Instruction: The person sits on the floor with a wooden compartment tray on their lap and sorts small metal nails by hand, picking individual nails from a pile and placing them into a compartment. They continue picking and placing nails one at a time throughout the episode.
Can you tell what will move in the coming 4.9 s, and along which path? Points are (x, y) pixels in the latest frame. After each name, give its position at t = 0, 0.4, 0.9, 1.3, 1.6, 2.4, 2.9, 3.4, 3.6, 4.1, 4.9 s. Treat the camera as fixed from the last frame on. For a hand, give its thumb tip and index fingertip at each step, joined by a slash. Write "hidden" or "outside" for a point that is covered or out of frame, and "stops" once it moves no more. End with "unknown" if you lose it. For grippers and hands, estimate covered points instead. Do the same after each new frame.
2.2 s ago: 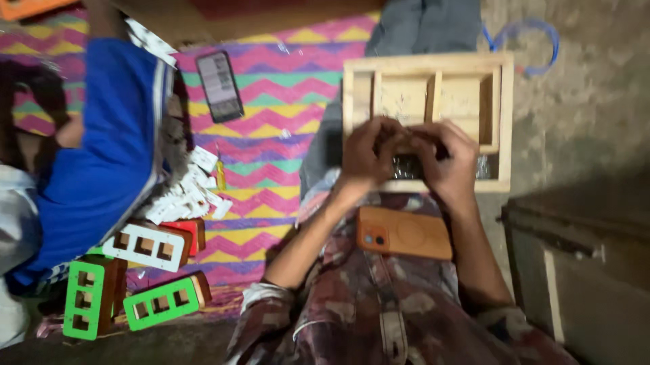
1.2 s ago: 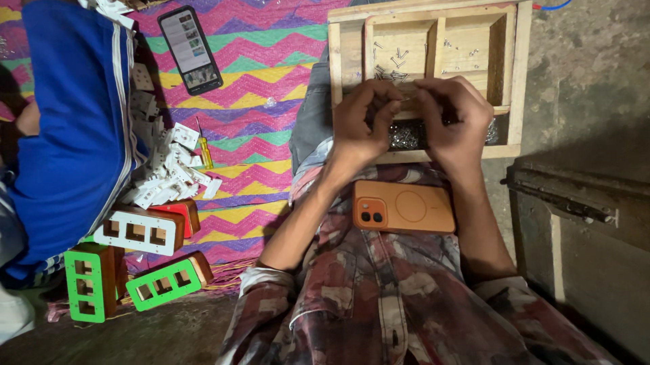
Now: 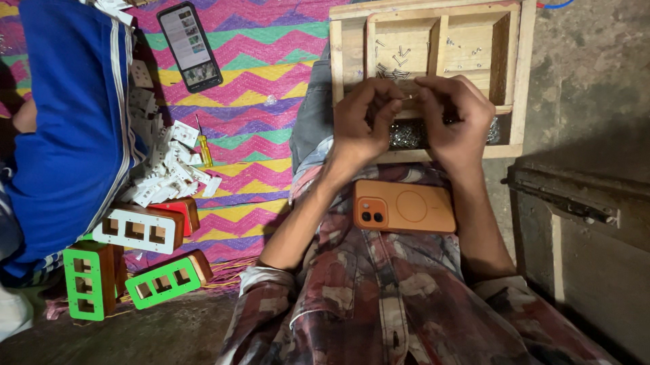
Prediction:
small metal nail: hidden hidden hidden hidden hidden hidden (418, 87) (412, 85) (412, 92) (410, 96) (402, 104)
left hand: (394, 100)/(395, 94) (400, 102)/(402, 97) (400, 94)/(396, 76) (385, 88)/(378, 75) (379, 85)/(371, 73) (381, 82)/(375, 73) (404, 99)/(403, 84) (403, 95)/(402, 79) (404, 95)/(406, 82) (404, 106)/(402, 91) (395, 109)/(391, 101)
right hand: (424, 90)/(423, 79) (420, 103)/(422, 96) (479, 80)/(490, 62) (388, 146)/(385, 134) (368, 168)/(373, 146) (404, 130)/(405, 124) (431, 86)/(437, 79) (421, 91)/(424, 83) (425, 93)/(433, 84) (422, 99)/(432, 87) (410, 105)/(417, 90)

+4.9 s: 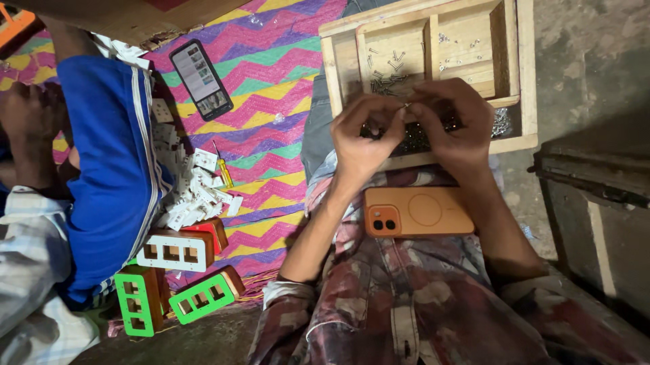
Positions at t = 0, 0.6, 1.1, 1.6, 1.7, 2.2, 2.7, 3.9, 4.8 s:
right hand: (415, 105)/(419, 89) (424, 105)/(420, 97) (418, 106)/(413, 92) (414, 111)/(413, 94) (420, 103)/(415, 89) (418, 102)/(415, 87) (414, 107)/(414, 91) (414, 108)/(413, 94) (407, 111)/(411, 101)

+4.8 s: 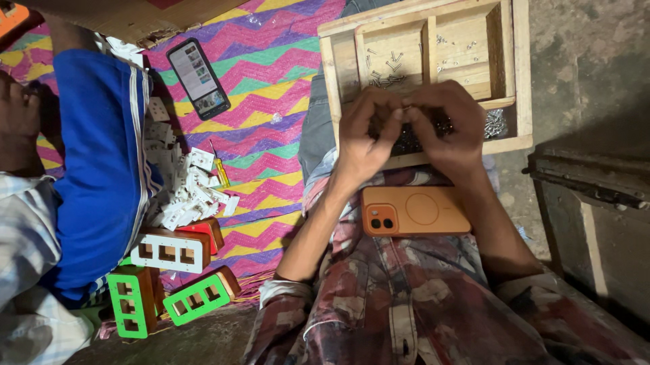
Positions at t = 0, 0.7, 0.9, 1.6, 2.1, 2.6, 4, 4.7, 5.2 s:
small metal nail: hidden hidden hidden hidden hidden (410, 137) (421, 115) (423, 101) (415, 97)
left hand: (398, 112)/(394, 109) (391, 101)/(388, 115) (395, 102)/(391, 112) (374, 92)/(375, 113) (361, 84)/(360, 108) (361, 87)/(359, 109) (404, 117)/(409, 102) (405, 113)/(404, 103) (403, 105)/(397, 97)
right hand: (411, 110)/(415, 101) (413, 111)/(419, 102) (455, 83)/(462, 83) (421, 136)/(418, 124) (423, 146)/(436, 135) (416, 135)/(418, 127) (426, 113)/(429, 111) (430, 92)/(438, 96) (421, 95)/(431, 89)

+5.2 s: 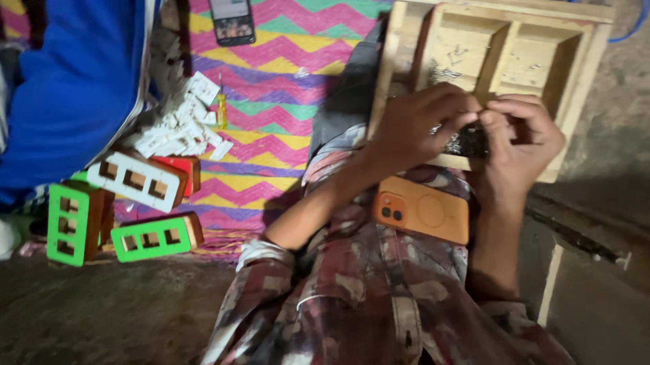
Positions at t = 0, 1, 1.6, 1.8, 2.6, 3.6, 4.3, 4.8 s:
small metal nail: (482, 111) (463, 113) (465, 109) (465, 112) (462, 112) (464, 119) hidden hidden
left hand: (474, 115)/(473, 105) (456, 111)/(458, 106) (454, 111)/(456, 104) (454, 112)/(454, 106) (451, 113)/(452, 107) (461, 110)/(463, 105) (463, 106)/(458, 109) (436, 86)/(434, 106)
right hand: (484, 110)/(495, 108) (468, 116)/(482, 98) (472, 112)/(478, 99) (477, 112)/(481, 97) (472, 115)/(479, 100) (471, 120)/(475, 116) (551, 113)/(556, 101) (434, 178)/(454, 160)

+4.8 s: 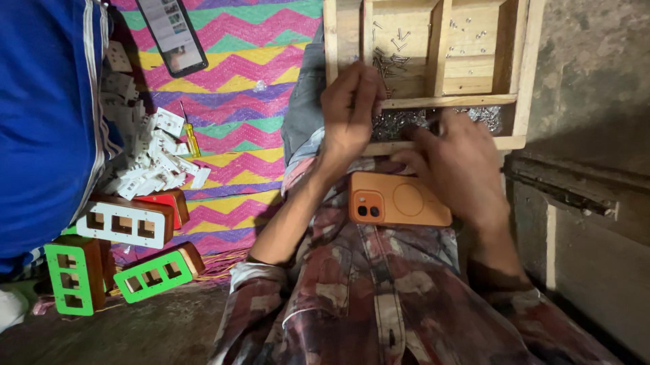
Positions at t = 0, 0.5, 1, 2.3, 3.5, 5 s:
small metal nail: hidden hidden hidden (413, 121) (425, 84) (412, 92)
left hand: (372, 71)/(378, 91) (367, 69)/(373, 90) (370, 70)/(375, 92) (390, 79)/(388, 79) (411, 96)/(410, 82) (400, 94)/(406, 82)
right hand: (398, 162)/(415, 139) (423, 134)/(423, 125) (426, 126)/(422, 114) (424, 116)/(426, 116) (429, 86)/(440, 82) (427, 88)/(425, 74)

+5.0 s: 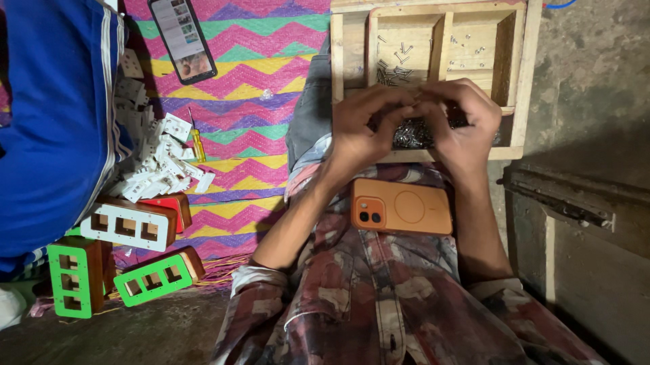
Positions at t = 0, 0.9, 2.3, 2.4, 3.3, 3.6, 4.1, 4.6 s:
left hand: (405, 107)/(411, 96) (408, 102)/(409, 98) (418, 101)/(407, 105) (414, 102)/(406, 106) (389, 85)/(377, 105) (391, 85)/(377, 107) stops
right hand: (430, 102)/(429, 89) (428, 105)/(427, 99) (484, 79)/(488, 71) (497, 80)/(501, 71) (425, 144)/(427, 133) (431, 138)/(428, 126) (424, 152)/(416, 144) (422, 140)/(425, 135)

